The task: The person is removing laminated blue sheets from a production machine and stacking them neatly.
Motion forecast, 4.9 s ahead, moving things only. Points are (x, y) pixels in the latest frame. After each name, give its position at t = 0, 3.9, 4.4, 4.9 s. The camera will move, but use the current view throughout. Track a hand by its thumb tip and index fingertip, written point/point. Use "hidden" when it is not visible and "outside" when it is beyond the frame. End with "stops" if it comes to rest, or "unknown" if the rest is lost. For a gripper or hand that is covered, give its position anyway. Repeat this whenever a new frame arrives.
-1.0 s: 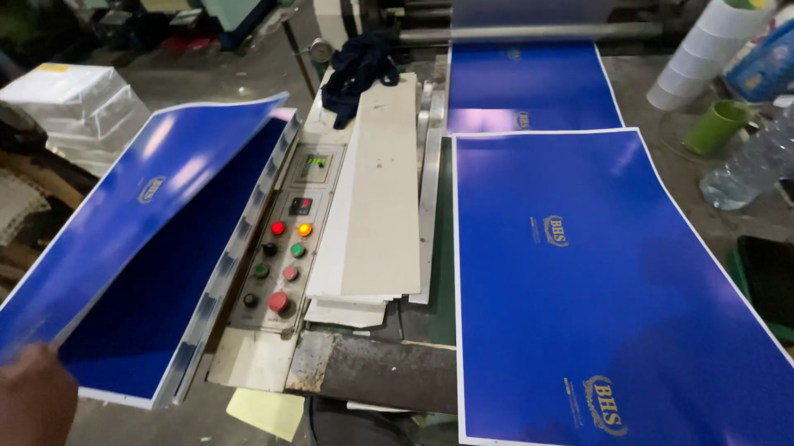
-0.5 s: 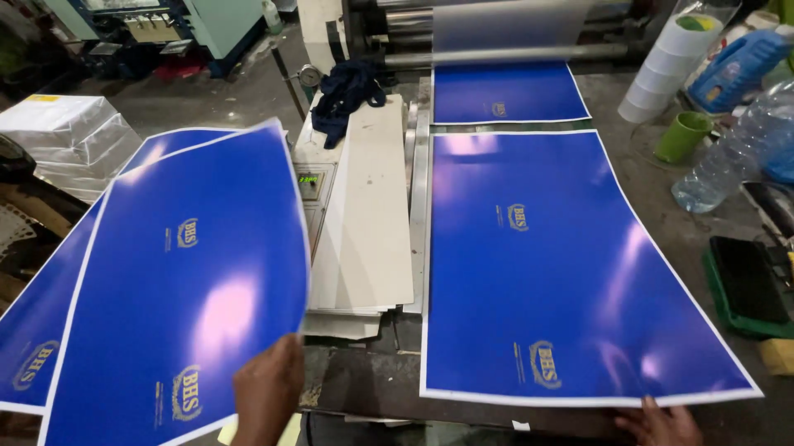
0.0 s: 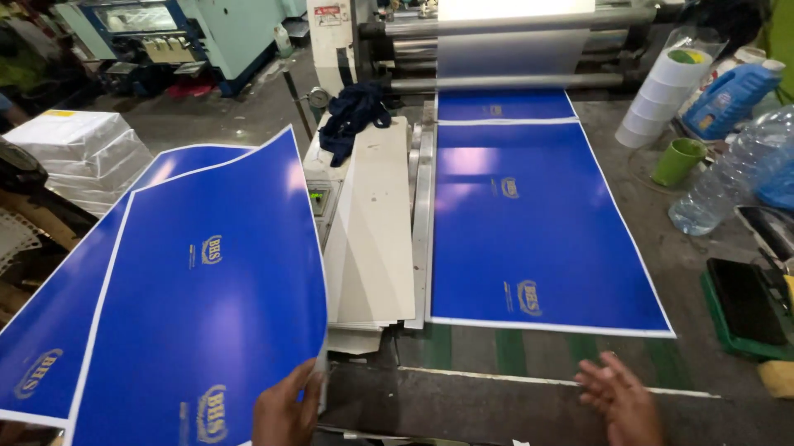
blue BHS printed sheet: (211, 297) (500, 132) stops
blue BHS printed sheet: (68, 291) hidden hidden (563, 301)
blue BHS printed sheet: hidden (123, 276) (131, 273) (156, 290)
left hand: (318, 373)/(314, 357) (189, 383)/(158, 376) (106, 415)/(97, 427) (201, 368)/(204, 373)

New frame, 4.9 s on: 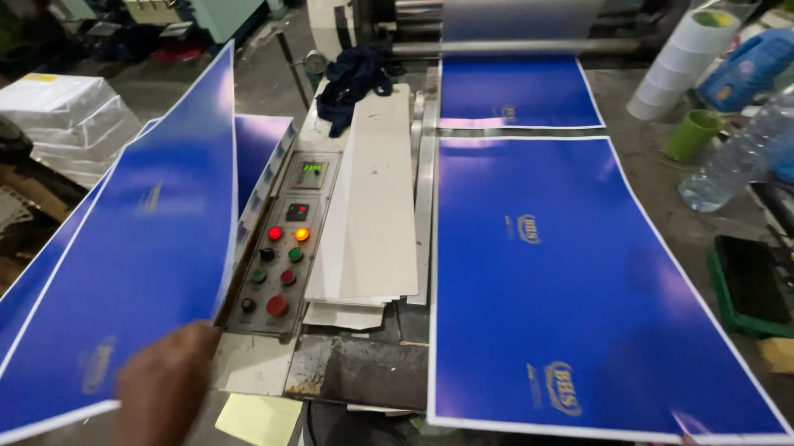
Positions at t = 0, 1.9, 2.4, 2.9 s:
blue BHS printed sheet: (564, 273) (534, 98) stops
blue BHS printed sheet: (254, 155) (254, 155) (137, 243) (143, 215)
left hand: (195, 339)/(198, 344) (191, 360)/(151, 365) (86, 400)/(78, 402) (134, 327)/(135, 323)

